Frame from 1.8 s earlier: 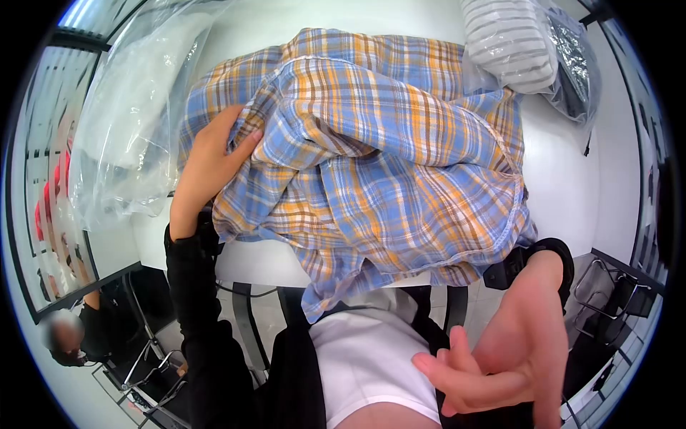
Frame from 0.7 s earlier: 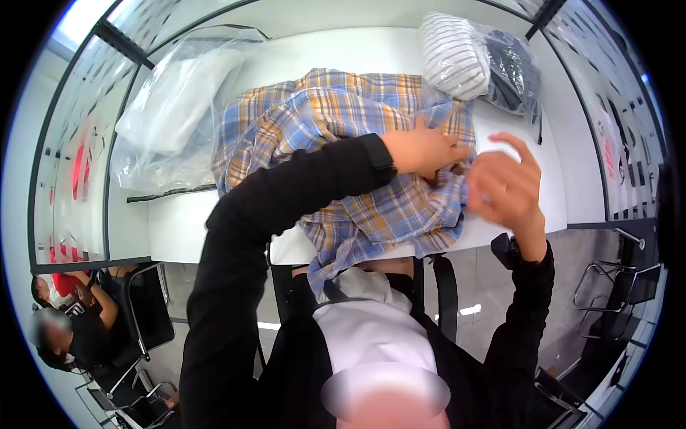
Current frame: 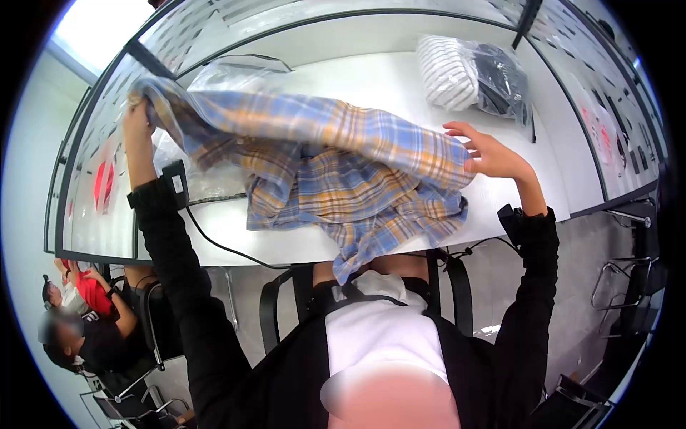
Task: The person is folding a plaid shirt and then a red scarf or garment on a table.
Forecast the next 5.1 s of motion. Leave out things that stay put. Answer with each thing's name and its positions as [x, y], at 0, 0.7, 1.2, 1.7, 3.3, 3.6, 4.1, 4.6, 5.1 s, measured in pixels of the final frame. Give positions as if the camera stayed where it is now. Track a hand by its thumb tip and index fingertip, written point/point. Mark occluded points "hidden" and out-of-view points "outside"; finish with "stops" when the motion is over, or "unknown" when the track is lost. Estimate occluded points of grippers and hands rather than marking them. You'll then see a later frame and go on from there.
blue and orange plaid shirt: [332, 161] [376, 111] [341, 171] [347, 128] [330, 115] [365, 163] [364, 186] stops
clear plastic zip bag: [214, 113] [214, 113] [214, 113] [214, 113] [214, 113] [214, 113] [214, 113] [148, 182] [167, 137]
left hand: [146, 99]/[146, 93] [312, 39]/[325, 41] [274, 125]/[260, 98] [256, 61]/[259, 46] outside [256, 58]/[257, 39] [239, 234]/[241, 210] [164, 205]/[153, 169] [180, 130]/[183, 113]
right hand: [458, 173]/[450, 127] [492, 16]/[471, 4] [423, 161]/[426, 138] [496, 110]/[492, 103] outside [433, 29]/[436, 15] [475, 202]/[475, 187] [462, 204]/[462, 191] [452, 196]/[450, 177]

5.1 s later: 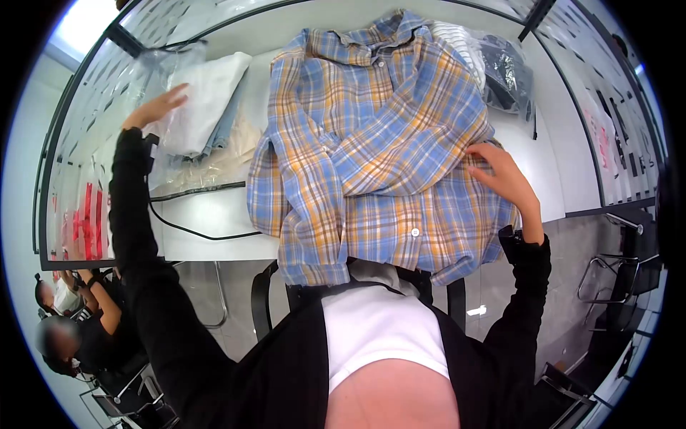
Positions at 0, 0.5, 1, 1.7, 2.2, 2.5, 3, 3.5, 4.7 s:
blue and orange plaid shirt: [375, 156] [375, 156] [383, 160] [392, 171] [385, 179] [383, 194] [378, 167] [386, 145] [386, 126]
clear plastic zip bag: [161, 102] [192, 91] stops
left hand: [177, 93]/[181, 76] [180, 191]/[178, 156] [273, 223]/[263, 193] [259, 200]/[255, 180] [252, 212]/[249, 198] [220, 275]/[223, 268] [250, 259]/[240, 246] [345, 165]/[340, 144] [313, 83]/[319, 81]
right hand: [471, 172]/[470, 152] [486, 177]/[489, 163] [510, 216]/[520, 213] [531, 217]/[529, 206] [510, 229]/[526, 199] [518, 219]/[521, 207] [522, 218]/[525, 216] [452, 75]/[443, 65] [472, 34]/[492, 34]

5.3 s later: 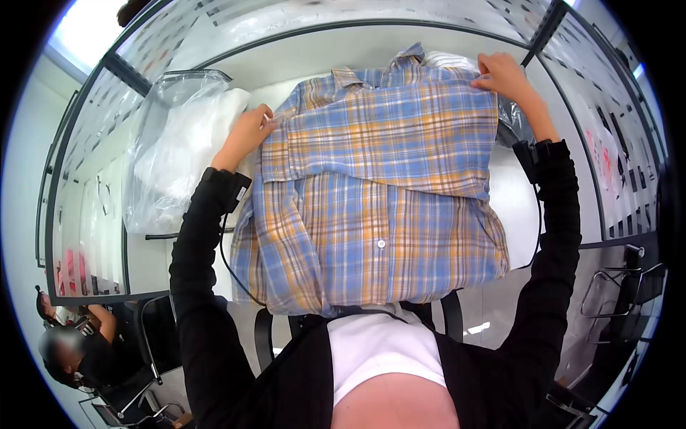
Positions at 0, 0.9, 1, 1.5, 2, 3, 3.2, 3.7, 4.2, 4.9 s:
blue and orange plaid shirt: [373, 188] [358, 207] [358, 216] [363, 201] [376, 190] [369, 198] stops
clear zip bag of red fabrics: hidden hidden hidden hidden hidden [418, 102] [418, 102] [409, 93] [437, 71] [543, 84]
left hand: [275, 128]/[273, 120] [204, 150]/[193, 141] [216, 133]/[208, 126] [249, 96]/[251, 94] [303, 141]/[302, 112] [281, 154]/[268, 158] [262, 145]/[258, 149] [316, 178]/[323, 142] [320, 197]/[334, 161] [315, 184]/[327, 152]
right hand: [473, 78]/[486, 68] [344, 204]/[335, 178] [318, 227]/[310, 195] [328, 228]/[324, 213] [484, 94]/[490, 78] [470, 129]/[472, 114] [476, 126]/[479, 106] [469, 113]/[446, 60] [499, 44]/[504, 32] [544, 110]/[554, 91]

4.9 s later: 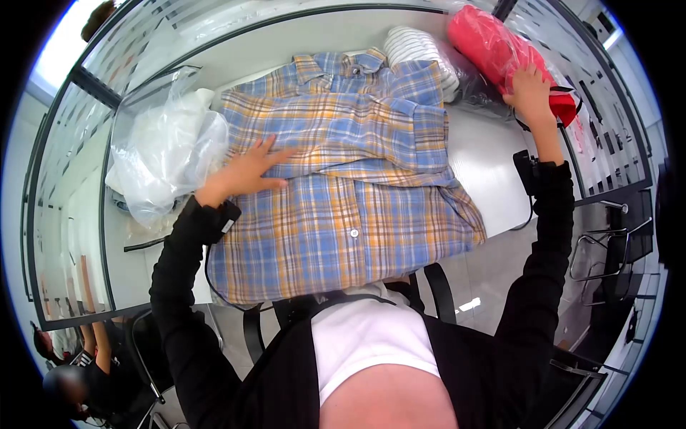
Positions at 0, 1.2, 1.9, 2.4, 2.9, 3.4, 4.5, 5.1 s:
blue and orange plaid shirt: [343, 180] [337, 177] [322, 167] [340, 205] [346, 219] [341, 204] [324, 180] [379, 169]
left hand: [282, 181]/[290, 147] [233, 97]/[232, 81] [168, 166]/[170, 149] [261, 214]/[259, 196] [254, 245]/[260, 223] [239, 155]/[230, 155] [222, 175]/[208, 151] [398, 84]/[394, 86]
right hand: [508, 84]/[518, 65] [411, 99]/[394, 59] [456, 80]/[450, 68] [420, 203]/[411, 168] [444, 222]/[434, 206] [429, 123]/[442, 108] [366, 181]/[345, 156] [363, 218]/[345, 194]

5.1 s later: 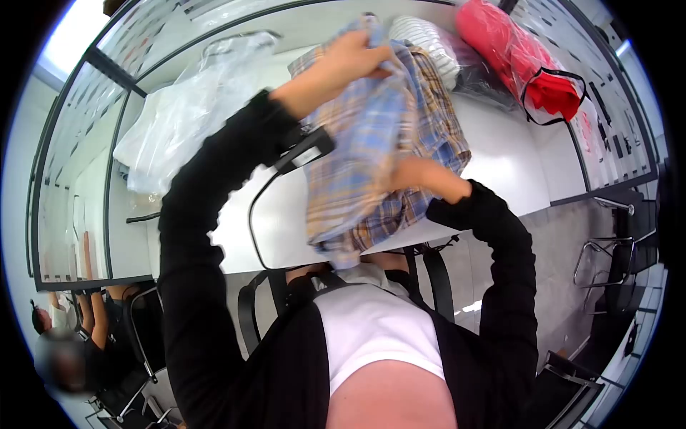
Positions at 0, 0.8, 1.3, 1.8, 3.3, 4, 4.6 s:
blue and orange plaid shirt: [375, 139] [379, 135] [350, 150] [342, 138] hidden hidden hidden
left hand: [392, 54]/[389, 58] [327, 197]/[361, 166] [282, 143]/[288, 141] [226, 168]/[223, 134] [74, 101]/[85, 85] [246, 138]/[253, 137] [260, 134]/[264, 115]
right hand: [359, 188]/[342, 165] [446, 153]/[427, 141] [414, 203]/[408, 148] [393, 172]/[388, 99] [457, 108]/[455, 98] [521, 93]/[531, 79] [570, 36]/[577, 30]

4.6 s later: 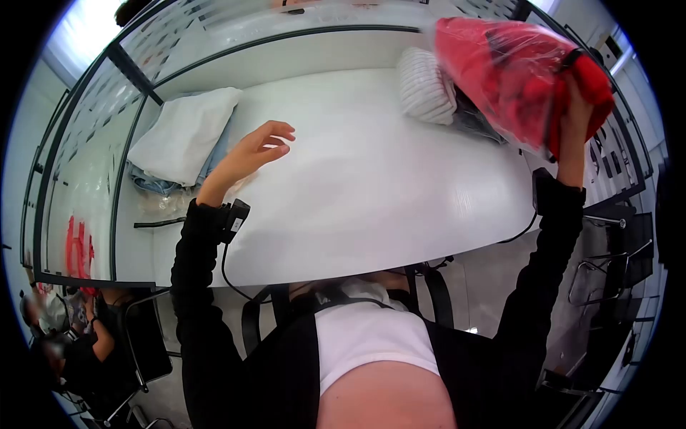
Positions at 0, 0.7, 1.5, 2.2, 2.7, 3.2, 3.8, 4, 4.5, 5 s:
clear zip bag of red fabrics: [509, 84] [321, 125] [158, 98] [171, 92] stops
crumpled red scarf: hidden hidden [378, 125] [377, 126] [379, 127] [379, 126] [424, 99] [517, 78] [509, 106] [509, 106]
red patterned cloth: hidden [436, 159] [404, 184] [399, 172] [399, 172] [399, 172] [399, 172] [399, 172] [405, 148] [393, 146]
left hand: [287, 149]/[290, 132] [237, 101]/[241, 94] [238, 104]/[223, 83] [336, 131]/[335, 126] [334, 133]/[338, 125] [331, 132]/[331, 128] [368, 139]/[367, 112] [357, 148]/[359, 121] [355, 169]/[360, 142] [314, 97]/[312, 98]
right hand: [562, 68]/[568, 61] [433, 129]/[427, 118] [469, 135]/[477, 133] [423, 115]/[417, 119] [423, 117]/[418, 122] [423, 111]/[423, 113] [439, 108]/[449, 88] [485, 97]/[488, 91] [411, 184]/[400, 140] [437, 150]/[431, 130]

